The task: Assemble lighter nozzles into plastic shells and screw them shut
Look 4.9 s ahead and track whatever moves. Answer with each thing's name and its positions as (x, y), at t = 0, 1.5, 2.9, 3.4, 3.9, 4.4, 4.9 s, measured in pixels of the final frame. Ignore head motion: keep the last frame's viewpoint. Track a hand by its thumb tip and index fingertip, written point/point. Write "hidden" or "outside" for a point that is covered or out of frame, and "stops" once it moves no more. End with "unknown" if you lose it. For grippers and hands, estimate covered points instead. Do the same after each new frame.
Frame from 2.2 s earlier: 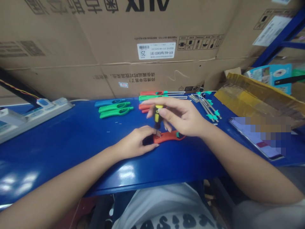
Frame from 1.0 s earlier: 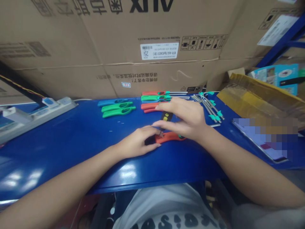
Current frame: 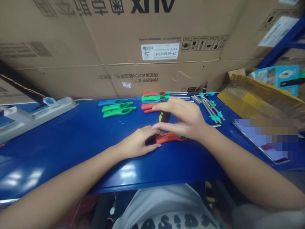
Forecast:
black and yellow screwdriver: (163, 118) (161, 120) (214, 88) (199, 103) (198, 104) (201, 105) (201, 105)
orange-red lighter: (172, 137) (171, 137) (161, 106) stops
left hand: (159, 145)/(163, 137) (161, 146)/(163, 136) (148, 108)/(146, 107) (151, 94)/(151, 93) (151, 92)/(151, 90) (129, 104)/(128, 103) (108, 117)/(115, 110)
right hand: (155, 126)/(148, 109) (162, 116)/(145, 111) (206, 88)/(205, 88) (196, 106)/(192, 104) (194, 108)/(192, 105) (184, 113)/(182, 115) (179, 120)/(169, 116)

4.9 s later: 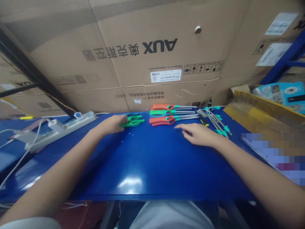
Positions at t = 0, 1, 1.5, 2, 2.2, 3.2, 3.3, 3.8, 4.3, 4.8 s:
green plastic shell half: (130, 123) (169, 136) (169, 136) (168, 138) stops
green plastic shell half: (130, 125) (169, 139) (172, 142) (172, 150) (171, 150) stops
metal lighter nozzle with wires: hidden hidden hidden hidden hidden hidden hidden hidden (223, 117) (222, 124)
left hand: (121, 128)/(127, 122) (164, 143)/(167, 134) (156, 145)/(161, 132) (162, 147)/(164, 139) (161, 150)/(165, 145) (158, 149)/(162, 145) (157, 149)/(162, 145) (155, 148)/(160, 144) stops
right hand: (184, 133)/(174, 129) (178, 141)/(181, 139) (180, 137)/(184, 140) (181, 147)/(186, 142) (180, 145)/(179, 144) (182, 133)/(181, 131) (194, 118)/(193, 117) (210, 120)/(213, 123) (216, 115)/(219, 118) (216, 123)/(216, 122)

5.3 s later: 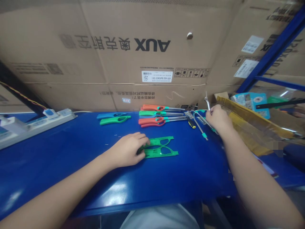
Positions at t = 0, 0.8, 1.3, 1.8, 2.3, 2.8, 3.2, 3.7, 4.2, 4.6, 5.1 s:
metal lighter nozzle with wires: (209, 109) (178, 132) (177, 139) (178, 148) (179, 151) (176, 152) (176, 153) (177, 152) (183, 152) stops
left hand: (142, 151)/(148, 147) (148, 143)/(147, 134) (149, 141)/(150, 136) (151, 148)/(154, 147) (151, 150)/(153, 149) stops
right hand: (207, 112)/(210, 112) (171, 133)/(174, 134) (175, 139)/(177, 143) (177, 149)/(177, 150) (181, 151)/(179, 155) (185, 152)/(185, 159) (185, 156)/(184, 163) (169, 155)/(167, 153) (160, 157)/(159, 156) (162, 158)/(161, 155) (161, 157)/(162, 156)

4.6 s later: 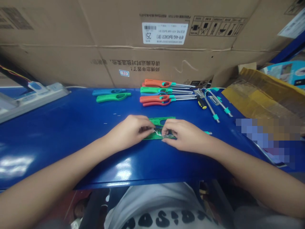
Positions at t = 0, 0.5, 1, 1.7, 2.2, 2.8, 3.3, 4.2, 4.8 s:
right hand: (165, 140)/(165, 137) (165, 139)/(165, 137) (167, 139)/(165, 137) (166, 138)/(164, 136) (166, 139)/(165, 137) (165, 135)/(166, 138) (163, 140)/(166, 138) (166, 135)/(167, 137) (163, 133)/(163, 134)

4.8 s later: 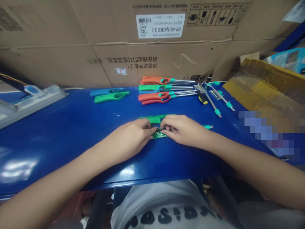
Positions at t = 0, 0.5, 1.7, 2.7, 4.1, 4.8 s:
metal lighter nozzle with wires: (190, 130) (190, 129) (190, 130) (184, 132) (183, 132) (179, 133)
left hand: (154, 135)/(157, 134) (148, 139)/(158, 131) (153, 137)/(161, 136) (157, 138)/(162, 135) (158, 135)/(160, 136) (156, 135)/(158, 135)
right hand: (163, 131)/(164, 132) (164, 130)/(164, 132) (165, 130)/(165, 133) (173, 137)/(168, 134) (168, 140)/(174, 141) (167, 137)/(163, 132)

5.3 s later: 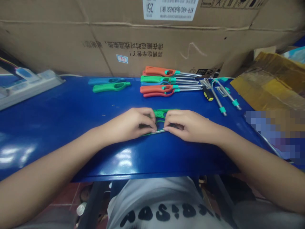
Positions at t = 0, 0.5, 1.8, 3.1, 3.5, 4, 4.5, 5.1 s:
metal lighter nozzle with wires: (180, 128) (179, 127) (178, 128) (169, 136) stops
left hand: (154, 131)/(158, 133) (156, 136)/(156, 140) (157, 133)/(159, 135) (151, 138)/(151, 141) (148, 143)/(152, 140) stops
right hand: (166, 129)/(166, 131) (168, 130)/(168, 131) (169, 131)/(169, 132) (170, 134)/(173, 138) (168, 136)/(169, 141) (169, 136)/(169, 141) (174, 135)/(175, 139) (172, 138)/(168, 139)

